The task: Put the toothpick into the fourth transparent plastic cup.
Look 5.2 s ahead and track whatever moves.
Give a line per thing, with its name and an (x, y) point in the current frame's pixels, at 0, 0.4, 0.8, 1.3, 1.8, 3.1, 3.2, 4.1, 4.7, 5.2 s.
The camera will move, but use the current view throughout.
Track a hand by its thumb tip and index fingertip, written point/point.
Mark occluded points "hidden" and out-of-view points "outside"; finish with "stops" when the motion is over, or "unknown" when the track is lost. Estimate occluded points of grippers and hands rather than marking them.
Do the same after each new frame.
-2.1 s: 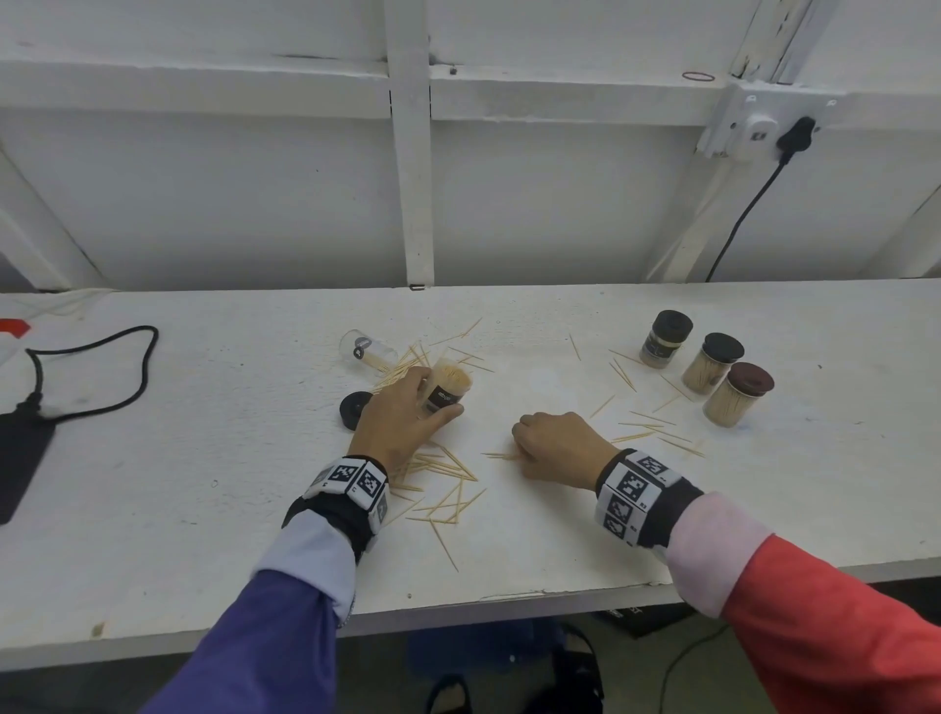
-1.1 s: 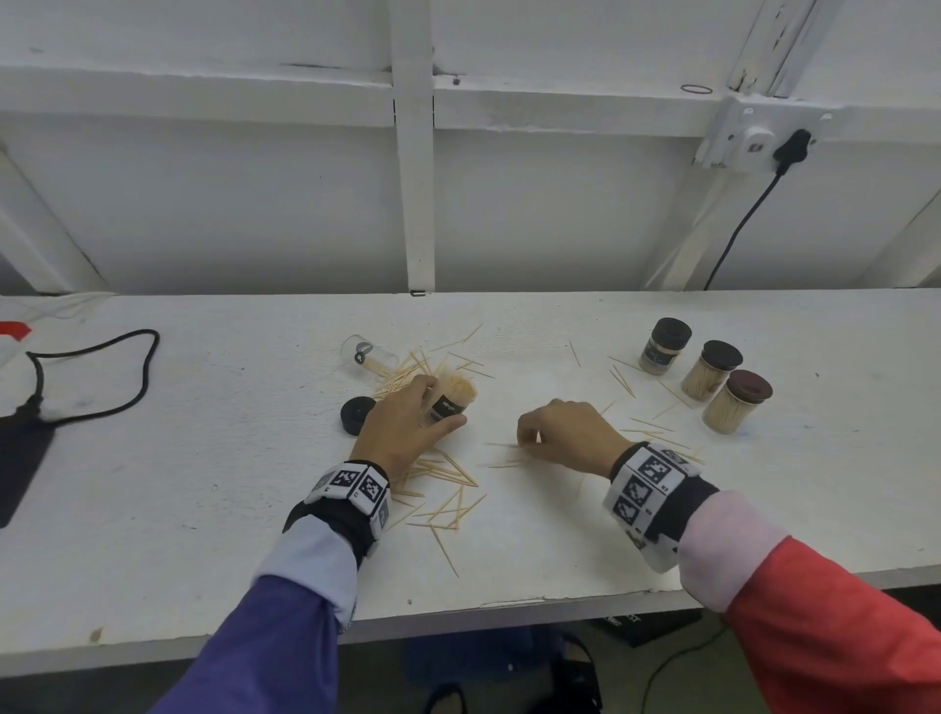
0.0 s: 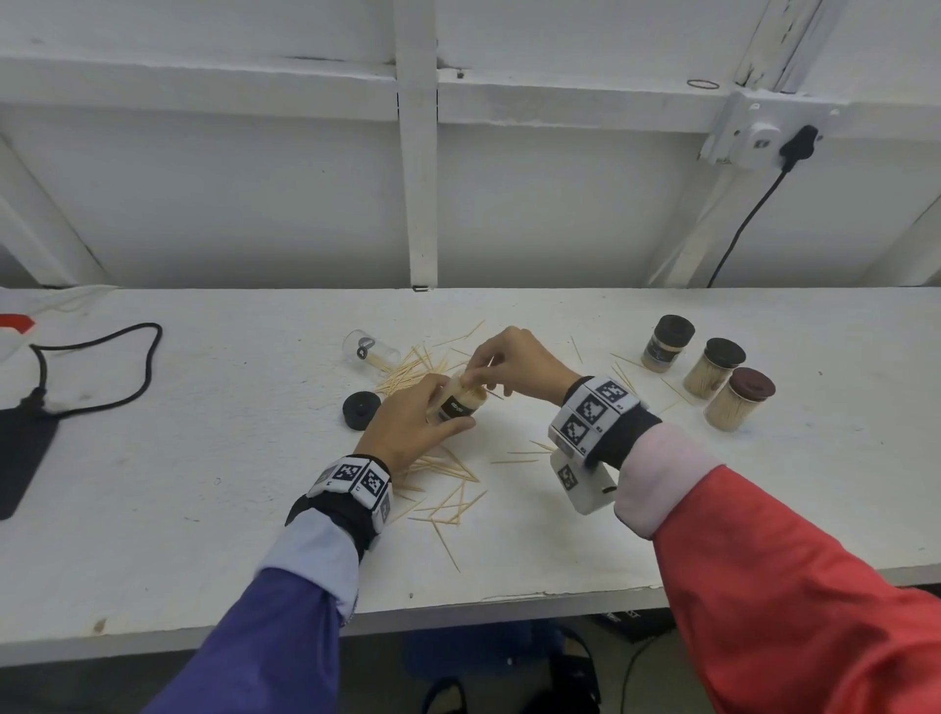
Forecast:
right hand: (463, 376)/(469, 379) (484, 373)/(480, 360) (490, 373)/(469, 371) (559, 442)/(552, 439) (553, 454)/(561, 449) (497, 376)/(490, 347) (541, 403)/(544, 365) (642, 438)/(634, 434) (648, 439)/(640, 440) (644, 442)/(651, 441)

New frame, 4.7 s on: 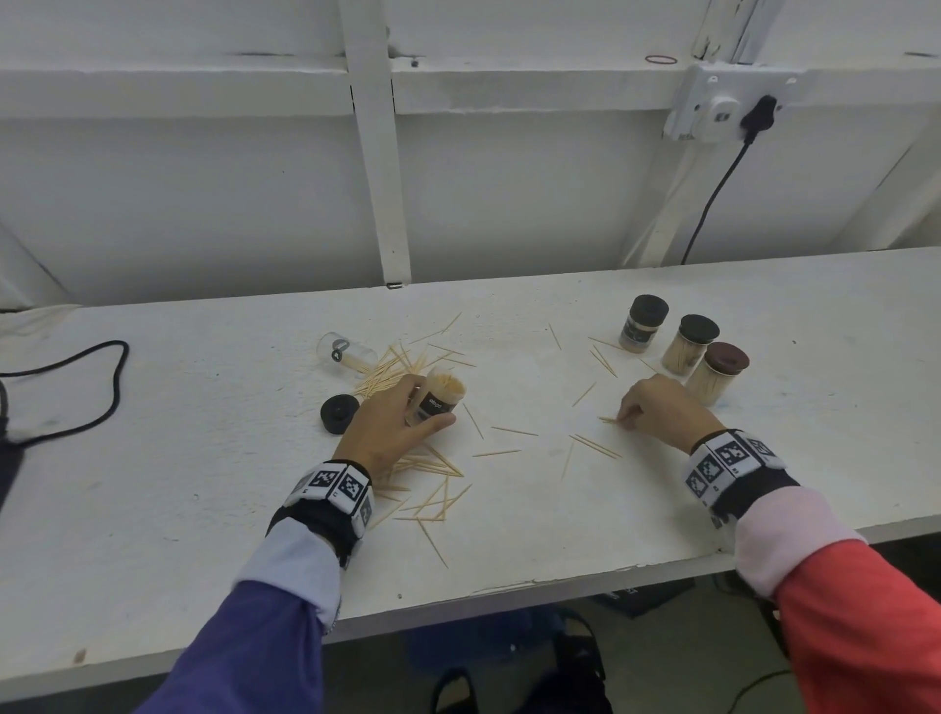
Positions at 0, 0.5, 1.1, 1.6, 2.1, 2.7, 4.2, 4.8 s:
toothpick-filled clear cup with black label: (435, 397) (437, 399) (441, 406) (435, 392) (413, 377) (398, 365) (283, 389) (321, 391)
round black lid: (340, 414) (340, 414) (340, 414) (340, 414) (340, 414) (340, 414) (338, 412) (332, 370)
few wooden toothpicks: (615, 421) (616, 424) (485, 382) (442, 366) hidden hidden hidden hidden
left hand: (452, 413)/(432, 387) (454, 415)/(434, 387) (454, 426)/(437, 392) (452, 407)/(432, 384) (437, 386)/(412, 377) (423, 382)/(389, 352) (314, 397)/(280, 376) (349, 404)/(328, 376)
right hand: (630, 419)/(622, 421) (625, 423)/(632, 422) (495, 382)/(490, 382) (437, 357)/(436, 357) (425, 381)/(420, 339) (408, 388)/(415, 329) (344, 419)/(330, 389) (352, 388)/(320, 357)

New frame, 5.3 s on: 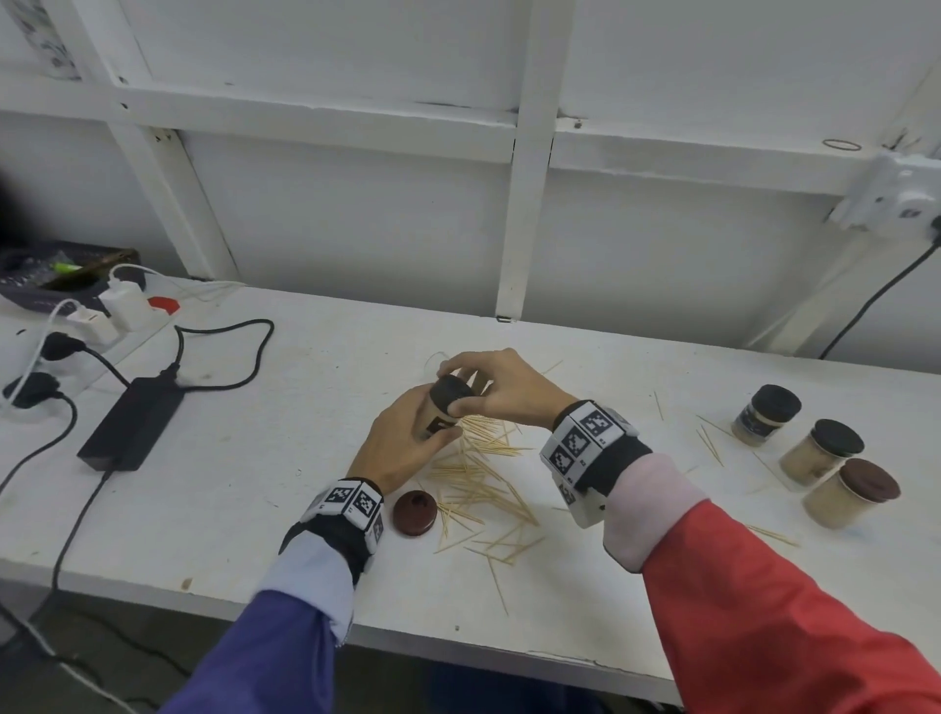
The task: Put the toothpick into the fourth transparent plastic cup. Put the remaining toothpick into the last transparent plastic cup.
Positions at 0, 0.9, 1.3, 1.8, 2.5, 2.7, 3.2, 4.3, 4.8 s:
toothpick-filled clear cup with black label: (440, 411) (440, 433) (440, 435) (442, 434) (664, 369) (692, 381) stops
round black lid: (451, 395) (452, 422) (454, 426) (452, 419) (675, 353) (703, 363) stops
mostly empty transparent plastic cup: (449, 375) (449, 375) (449, 375) (449, 375) (449, 375) (449, 375) (449, 375) (426, 404) (429, 407)
left hand: (461, 425)/(449, 390) (441, 457)/(449, 405) (442, 458)/(451, 421) (453, 457)/(445, 432) (448, 441)/(455, 415) (443, 439)/(455, 420) (428, 434)/(439, 402) (435, 420)/(418, 387) (440, 424)/(420, 387)
right hand: (450, 405)/(441, 375) (455, 446)/(438, 406) (433, 401)/(465, 409) (436, 405)/(459, 408) (663, 371)/(674, 349) (694, 379)/(698, 354) (528, 360)/(516, 327) (450, 413)/(475, 407) (461, 466)/(474, 413)

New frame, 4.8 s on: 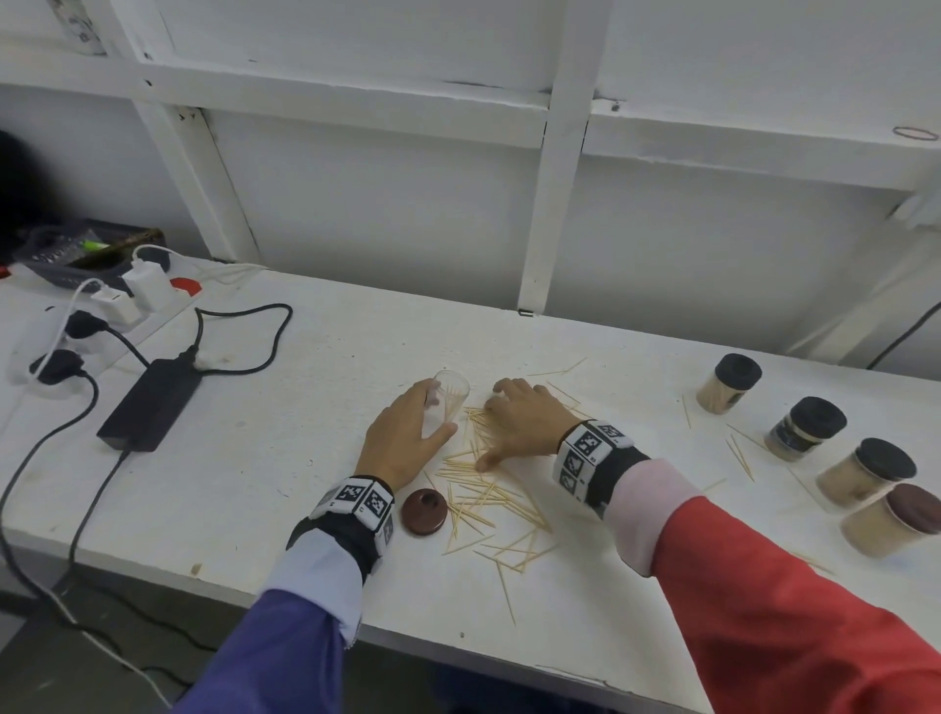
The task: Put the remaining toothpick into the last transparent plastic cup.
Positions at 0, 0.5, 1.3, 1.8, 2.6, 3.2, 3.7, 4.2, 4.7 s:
mostly empty transparent plastic cup: (444, 402) (443, 405) (450, 423) (452, 423) (462, 423) (459, 418) (457, 421) (458, 420) (455, 412)
small bunch of wooden toothpicks: hidden (487, 433) (491, 441) (497, 439) (480, 414) (474, 417) (472, 419) (471, 421) hidden
left hand: (454, 421)/(435, 381) (456, 424)/(436, 385) (438, 439)/(452, 402) (450, 438)/(451, 400) (459, 448)/(458, 405) (471, 446)/(458, 409) (477, 445)/(460, 412) (486, 443)/(463, 407) (478, 432)/(456, 412)
right hand: (474, 465)/(490, 410) (496, 453)/(493, 427) (519, 434)/(522, 442) (523, 432)/(529, 443) (495, 407)/(499, 415) (485, 416)/(481, 401) (485, 412)/(480, 401) (486, 408)/(485, 394) (510, 397)/(508, 387)

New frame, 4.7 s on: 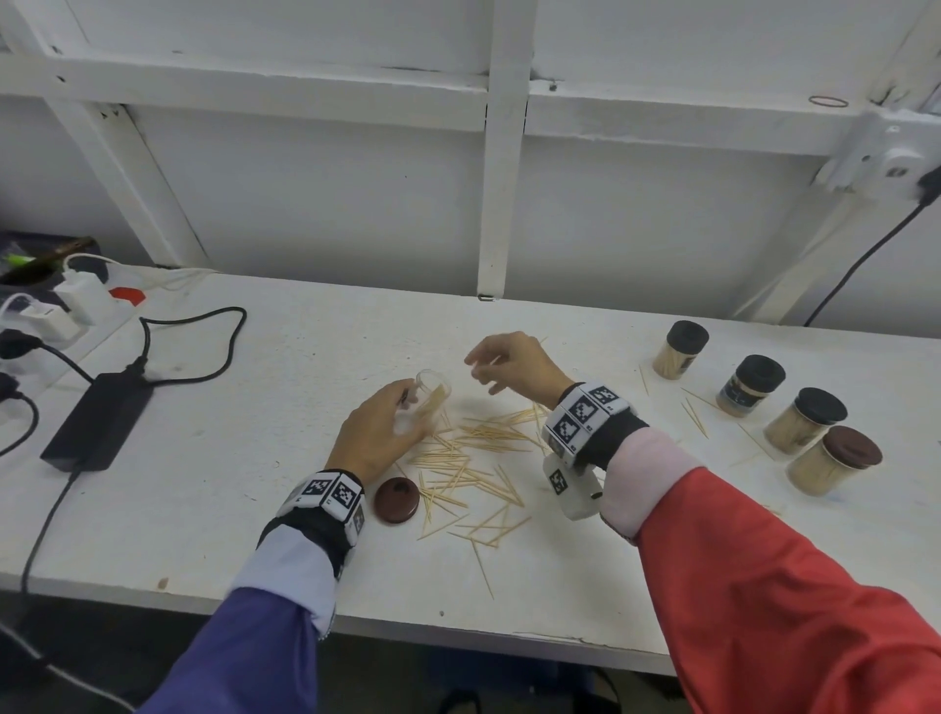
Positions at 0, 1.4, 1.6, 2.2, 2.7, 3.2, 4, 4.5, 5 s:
small bunch of wooden toothpicks: (493, 431) (484, 422) (480, 398) (446, 399) hidden hidden hidden hidden hidden
left hand: (443, 416)/(422, 400) (439, 433)/(425, 400) (441, 434)/(428, 399) (451, 433)/(438, 398) (451, 436)/(437, 394) (426, 419)/(414, 385) (434, 431)/(421, 399) stops
right hand: (473, 380)/(471, 370) (502, 420)/(506, 426) (498, 401)/(503, 405) (450, 396)/(447, 386) (479, 375)/(475, 379) (485, 431)/(502, 403) (485, 439)/(492, 423) (503, 431)/(501, 433) (508, 433)/(501, 437)

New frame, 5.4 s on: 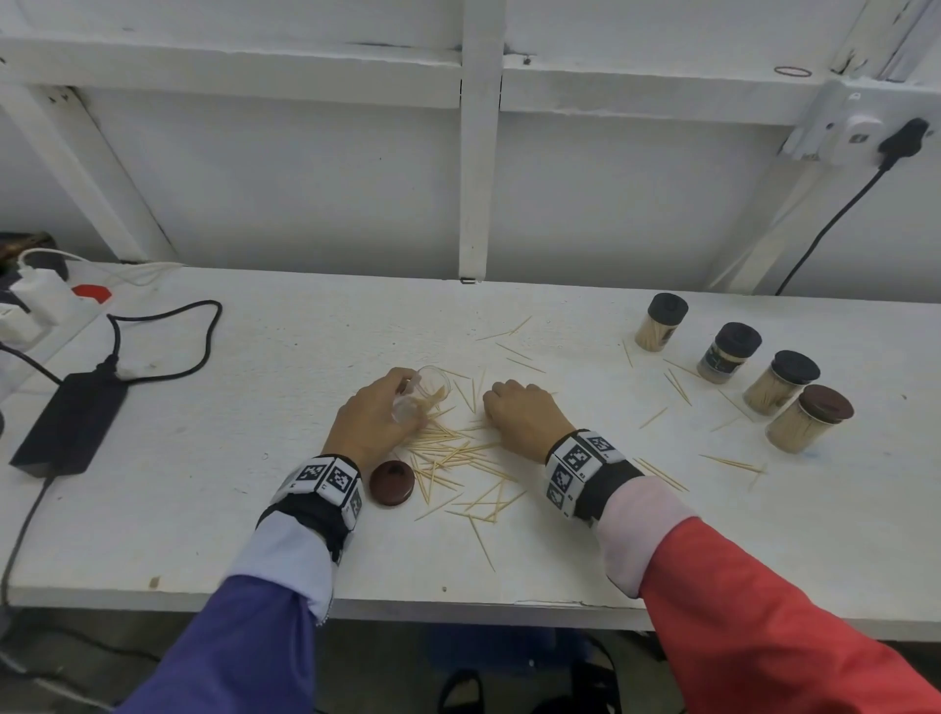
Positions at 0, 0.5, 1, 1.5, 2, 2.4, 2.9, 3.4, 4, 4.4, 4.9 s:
mostly empty transparent plastic cup: (419, 395) (431, 399) (430, 406) (414, 379) (418, 386) (423, 390) (425, 396) (420, 393) (425, 389) (428, 390) (400, 376)
small bunch of wooden toothpicks: (466, 410) (450, 400) (448, 401) hidden hidden hidden hidden hidden hidden hidden hidden
small bunch of wooden toothpicks: hidden hidden hidden (499, 424) (518, 423) (517, 424) (479, 347) (438, 361) hidden hidden hidden
left hand: (432, 410)/(419, 385) (434, 418)/(434, 385) (445, 416)/(435, 390) (437, 404)/(408, 368) (437, 413)/(414, 372) (438, 416)/(417, 376) (442, 423)/(424, 384) (440, 420)/(427, 383) (441, 407)/(427, 357) (436, 409)/(428, 358) (402, 396)/(391, 361)
right hand: (509, 413)/(496, 407) (489, 402)/(461, 394) (468, 377)/(462, 366) (505, 444)/(515, 404) (544, 422)/(533, 424) (541, 425)/(539, 424) (480, 356)/(479, 359) (439, 369)/(438, 365) (447, 401)/(443, 364) (444, 409)/(442, 367) (426, 491)/(421, 408)

